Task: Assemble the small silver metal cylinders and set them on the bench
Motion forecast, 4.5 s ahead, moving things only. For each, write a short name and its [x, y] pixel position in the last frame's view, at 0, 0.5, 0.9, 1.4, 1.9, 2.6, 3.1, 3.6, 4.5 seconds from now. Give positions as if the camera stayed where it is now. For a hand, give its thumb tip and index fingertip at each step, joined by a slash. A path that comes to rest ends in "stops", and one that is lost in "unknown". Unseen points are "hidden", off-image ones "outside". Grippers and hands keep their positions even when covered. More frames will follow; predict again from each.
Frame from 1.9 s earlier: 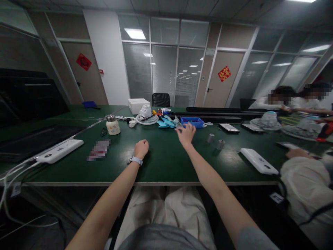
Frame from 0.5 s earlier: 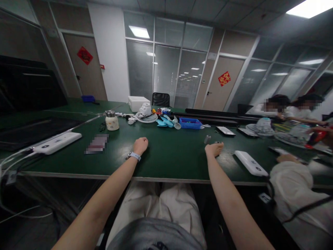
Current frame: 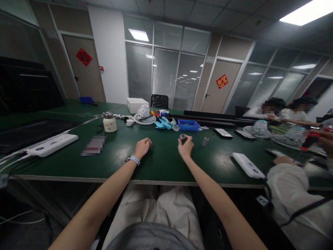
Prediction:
small silver metal cylinder: [183, 140] [157, 144] [159, 143] [168, 140] [171, 138] [217, 146] [217, 150] stops
left hand: [148, 142]/[152, 144] [156, 140]/[158, 140] [151, 141]/[150, 141] [152, 142]/[150, 141] [149, 139]/[148, 141] [150, 140]/[148, 142] [145, 138]/[145, 141] [143, 138]/[142, 140] [139, 138]/[140, 140]
right hand: [181, 140]/[185, 136] [153, 147]/[157, 142] [155, 146]/[160, 142] [167, 138]/[166, 138] [168, 136]/[170, 138] [214, 146]/[221, 146] [201, 139]/[205, 134] [147, 147]/[144, 146] [149, 145]/[148, 141]

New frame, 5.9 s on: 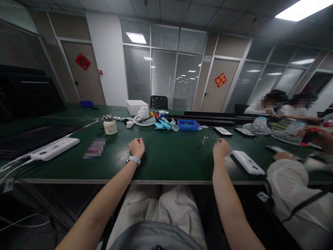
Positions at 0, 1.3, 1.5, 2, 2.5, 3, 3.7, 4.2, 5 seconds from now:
small silver metal cylinder: [205, 140] [206, 139] [194, 137] [156, 144] [164, 144] [170, 141] stops
left hand: [141, 139]/[141, 141] [144, 139]/[142, 140] [152, 139]/[149, 137] [155, 139]/[156, 139] unknown
right hand: [219, 142]/[218, 140] [202, 140]/[208, 138] [189, 138]/[193, 136] [151, 147]/[152, 142] [160, 142]/[162, 140] [171, 139]/[168, 138] stops

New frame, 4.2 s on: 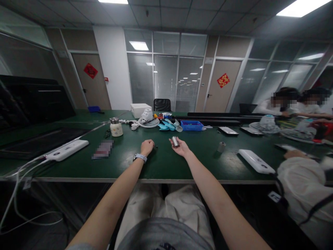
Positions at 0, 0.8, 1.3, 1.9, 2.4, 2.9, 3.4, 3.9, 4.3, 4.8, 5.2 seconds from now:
left hand: [151, 143]/[154, 146] [160, 146]/[158, 141] stops

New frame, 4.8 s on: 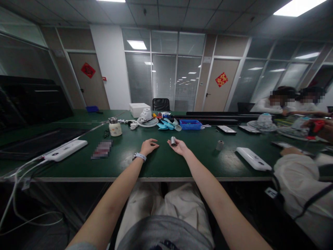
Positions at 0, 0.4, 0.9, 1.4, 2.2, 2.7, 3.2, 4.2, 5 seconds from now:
small silver metal cylinder: [220, 145] [220, 145] [220, 145] [220, 145] [220, 145] hidden hidden [221, 143] [162, 144]
small silver metal cylinder: [173, 141] [172, 142] [188, 136] [209, 138] [208, 141] stops
left hand: [159, 146]/[157, 142] [159, 146]/[157, 142] [158, 146]/[157, 142] [158, 146]/[157, 142] [146, 135]/[148, 139] [149, 135]/[149, 139] [150, 136]/[149, 140] [150, 137]/[150, 140] [161, 139]/[161, 140]
right hand: [174, 139]/[171, 137] [171, 141]/[174, 136] [185, 136]/[189, 132] [206, 141]/[210, 135] [158, 143]/[159, 143] [209, 132]/[210, 134] [210, 134]/[209, 135] [218, 143]/[223, 140] [156, 148]/[157, 142]

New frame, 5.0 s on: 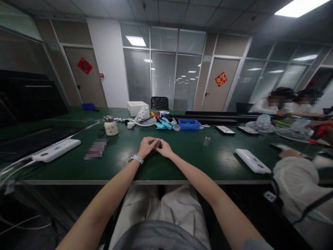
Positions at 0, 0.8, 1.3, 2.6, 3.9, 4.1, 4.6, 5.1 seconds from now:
small silver metal cylinder: [159, 144] [162, 145] [169, 141] [170, 144] [174, 141] stops
left hand: [158, 140]/[158, 140] [153, 144]/[150, 145] [148, 139]/[147, 141] [146, 143]/[148, 142] stops
right hand: [153, 148]/[155, 143] [156, 148]/[159, 144] [169, 139]/[168, 138] [170, 141]/[168, 139] [175, 136]/[169, 137] stops

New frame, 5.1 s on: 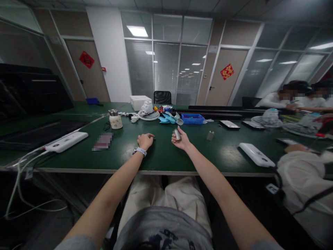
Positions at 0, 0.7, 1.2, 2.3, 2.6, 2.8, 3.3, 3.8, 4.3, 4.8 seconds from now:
small silver metal cylinder: [177, 135] [178, 134] [177, 134] hidden hidden [219, 142] stops
tiny dark metal insert: [155, 140] [155, 140] [155, 140] [155, 140] [155, 140] [155, 140] [158, 137] [220, 136] [220, 136] hidden
left hand: [152, 138]/[154, 137] [152, 138]/[153, 137] [152, 138]/[153, 137] [151, 138]/[153, 137] [150, 137]/[151, 136] [147, 135]/[148, 134] stops
right hand: [178, 127]/[174, 131] [180, 128]/[173, 130] [180, 128]/[173, 131] [223, 136]/[224, 135] [220, 132]/[227, 129] [183, 129]/[183, 126] [159, 135]/[160, 136] [222, 135]/[224, 137] [220, 136]/[220, 137] [222, 134]/[224, 132]

